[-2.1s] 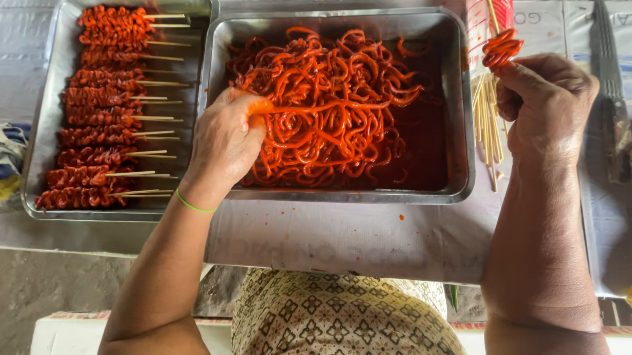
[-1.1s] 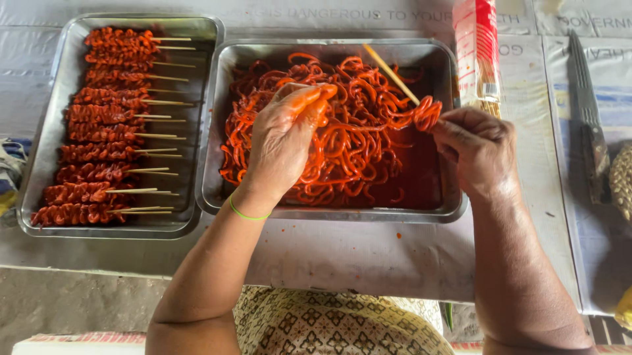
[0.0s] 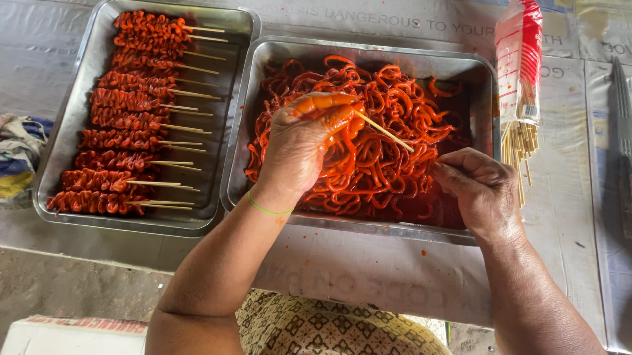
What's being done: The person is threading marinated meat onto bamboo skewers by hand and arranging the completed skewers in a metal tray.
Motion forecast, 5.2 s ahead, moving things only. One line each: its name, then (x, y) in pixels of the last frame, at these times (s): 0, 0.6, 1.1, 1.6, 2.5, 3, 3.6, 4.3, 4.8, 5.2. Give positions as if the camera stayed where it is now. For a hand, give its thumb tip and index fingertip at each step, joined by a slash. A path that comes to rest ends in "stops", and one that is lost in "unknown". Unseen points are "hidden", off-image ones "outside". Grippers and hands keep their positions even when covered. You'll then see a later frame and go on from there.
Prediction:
bamboo skewer with marinated meat: (413, 150) (426, 146) (427, 143) (419, 145) stops
red marinated intestine strand: (350, 116) (374, 124) (364, 123) (368, 118) (363, 117) (366, 114) (376, 114) (374, 124) (376, 120) (373, 118)
left hand: (342, 112)/(346, 99) (363, 128)/(372, 119) (346, 114)/(351, 106) (351, 115)/(354, 104) (344, 109)/(347, 102) (347, 111)/(348, 99) (366, 126)/(373, 113) (357, 118)/(365, 104) (343, 111)/(347, 99) (354, 116)/(357, 105)
right hand: (436, 166)/(435, 165) (452, 162)/(453, 160) (456, 159)/(464, 158) (441, 162)/(444, 158) (449, 162)/(454, 154) (442, 164)/(448, 158) (443, 160)/(442, 153) (446, 162)/(449, 155) (450, 159)/(455, 152) (442, 161)/(448, 155)

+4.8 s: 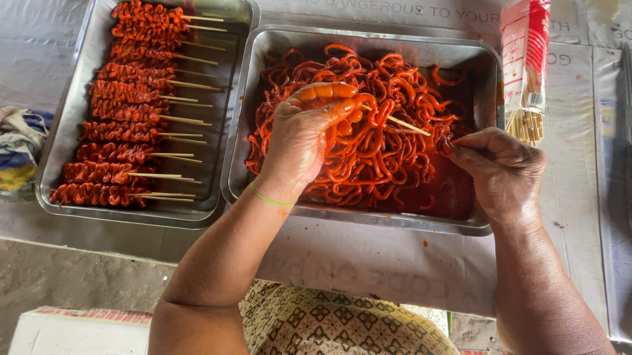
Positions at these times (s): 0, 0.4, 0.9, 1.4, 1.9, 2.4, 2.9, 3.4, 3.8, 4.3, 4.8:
bamboo skewer with marinated meat: (425, 133) (420, 135) (430, 134) (429, 134) (423, 131) (420, 133) (433, 123) (429, 132) (431, 132) (423, 131) (424, 137)
red marinated intestine strand: (376, 111) (374, 110) (384, 118) (378, 116) (377, 112) (379, 112) (404, 109) (398, 123) (398, 121) (395, 115) (391, 128)
left hand: (343, 103)/(347, 90) (355, 108)/(357, 96) (367, 118)/(374, 107) (356, 106)/(360, 93) (358, 106)/(361, 95) (367, 108)/(370, 96) (376, 127)/(384, 116) (356, 104)/(362, 97) (358, 109)/(361, 98) (373, 121)/(380, 110) (356, 107)/(361, 101)
right hand: (452, 152)/(456, 144) (444, 153)/(450, 147) (463, 151)/(468, 141) (460, 152)/(468, 145) (454, 152)/(462, 146) (448, 151)/(451, 144) (463, 145)/(463, 137) (459, 150)/(468, 149) stops

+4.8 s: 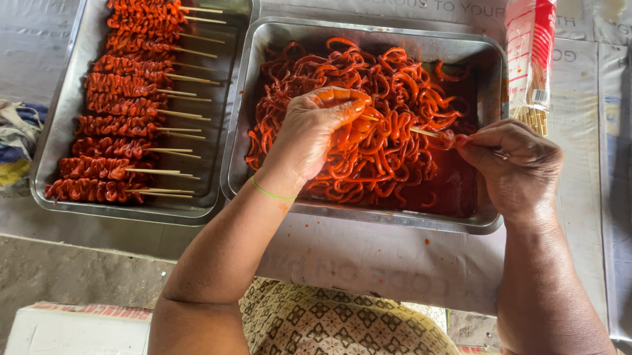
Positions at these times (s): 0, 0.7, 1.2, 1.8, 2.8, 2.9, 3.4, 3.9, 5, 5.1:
bamboo skewer with marinated meat: (427, 133) (418, 127) (442, 113) (430, 125) (418, 123) (416, 122) (407, 126) (436, 116) (417, 126) (417, 127)
red marinated intestine strand: (393, 124) (388, 112) (415, 99) (396, 113) (388, 107) (386, 106) (382, 108) (406, 98) (388, 111) (388, 110)
left hand: (358, 102)/(363, 96) (362, 103)/(364, 94) (375, 118)/(383, 105) (355, 101)/(357, 91) (359, 100)/(363, 89) (360, 100)/(365, 89) (372, 106)/(373, 89) (360, 103)/(368, 89) stops
right hand: (460, 148)/(469, 147) (446, 148)/(458, 148) (480, 137)/(478, 136) (467, 145)/(477, 138) (452, 145)/(461, 149) (449, 145)/(459, 150) (442, 153)/(442, 149) (472, 140)/(477, 134) (451, 153)/(457, 150) (451, 154)/(457, 152)

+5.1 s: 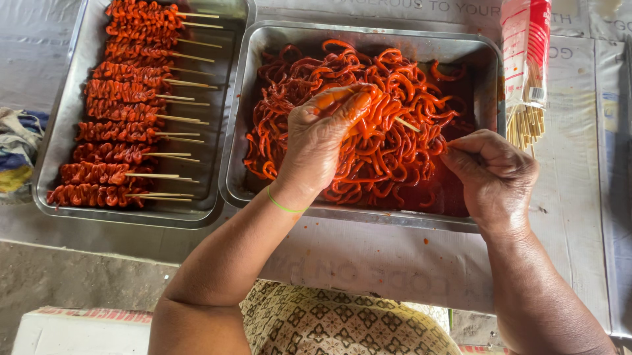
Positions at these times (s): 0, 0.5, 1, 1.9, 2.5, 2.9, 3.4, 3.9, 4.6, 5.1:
bamboo skewer with marinated meat: (411, 126) (433, 116) (428, 127) (415, 127) (427, 126) (426, 124) (421, 124) (433, 121) (421, 123) (450, 107)
red marinated intestine strand: (381, 110) (413, 104) (403, 119) (392, 114) (400, 117) (398, 113) (398, 111) (405, 112) (391, 111) (427, 91)
left hand: (358, 103)/(363, 86) (379, 127)/(388, 111) (354, 104)/(361, 92) (369, 113)/(376, 102) (351, 101)/(356, 88) (355, 102)/(355, 91) (375, 118)/(382, 103) (357, 105)/(363, 95) (356, 106)/(357, 93) (393, 128)/(398, 113)
right hand: (446, 153)/(452, 150) (465, 146)/(475, 140) (466, 147)/(476, 146) (450, 149)/(451, 142) (464, 142)/(472, 141) (462, 141)/(471, 141) (459, 146)/(460, 140) (471, 143)/(478, 139) (456, 141)/(465, 144) (476, 132)/(478, 136)

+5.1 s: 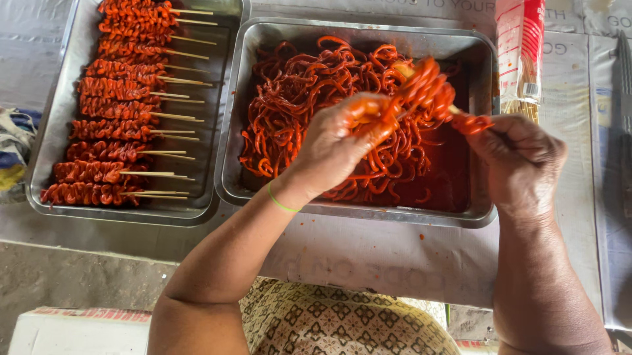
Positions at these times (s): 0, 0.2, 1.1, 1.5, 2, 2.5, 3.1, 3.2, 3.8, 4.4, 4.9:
bamboo skewer with marinated meat: (446, 105) (500, 87) (413, 130) (433, 120) (417, 127) (408, 125) (431, 117) (430, 120) (419, 123) (398, 125) (393, 129)
red marinated intestine strand: (423, 89) (486, 60) (388, 117) (404, 106) (388, 117) (380, 113) (402, 104) (400, 109) (387, 112) (375, 112) (362, 110)
left hand: (390, 126)/(394, 111) (402, 145)/(401, 134) (385, 134)/(381, 103) (358, 119)/(371, 108) (340, 103)/(344, 88) (348, 105)/(350, 90) (362, 116)/(368, 102) (356, 112)/(361, 100) (348, 106)/(351, 93) (359, 109)/(357, 82) (376, 124)/(376, 108)
right hand: (472, 129)/(475, 133) (512, 121)/(509, 137) (453, 148)/(452, 141) (467, 143)/(470, 135) (458, 144)/(467, 144) (445, 146)/(453, 147) (475, 135)/(474, 135) (474, 138)/(476, 136) (468, 141)/(476, 142) (439, 150)/(442, 146) (433, 151)/(436, 152)

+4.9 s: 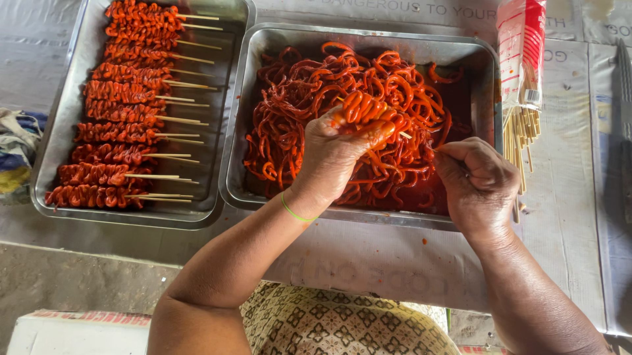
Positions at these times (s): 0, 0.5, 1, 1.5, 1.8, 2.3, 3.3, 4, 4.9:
bamboo skewer with marinated meat: (399, 131) (396, 130) (398, 125) (394, 132) (392, 131) (392, 130) (426, 121) (409, 122) (420, 120)
red marinated intestine strand: (369, 111) (363, 115) (370, 111) (373, 120) (375, 119) (376, 119) (402, 116) (387, 114) (397, 114)
left hand: (383, 126)/(384, 110) (392, 137)/(392, 119) (359, 113)/(362, 96) (389, 138)/(391, 116) (380, 129)/(383, 118) (375, 125)/(374, 106) (351, 105)/(354, 93) (355, 105)/(366, 96) (350, 105)/(356, 90)
right hand: (438, 154)/(442, 155) (441, 149)/(448, 153) (445, 145)/(454, 151) (440, 149)/(449, 154) (435, 156)/(437, 153) (438, 154)/(440, 153) (482, 139)/(492, 141) (452, 140)/(456, 141) (470, 138)/(480, 140)

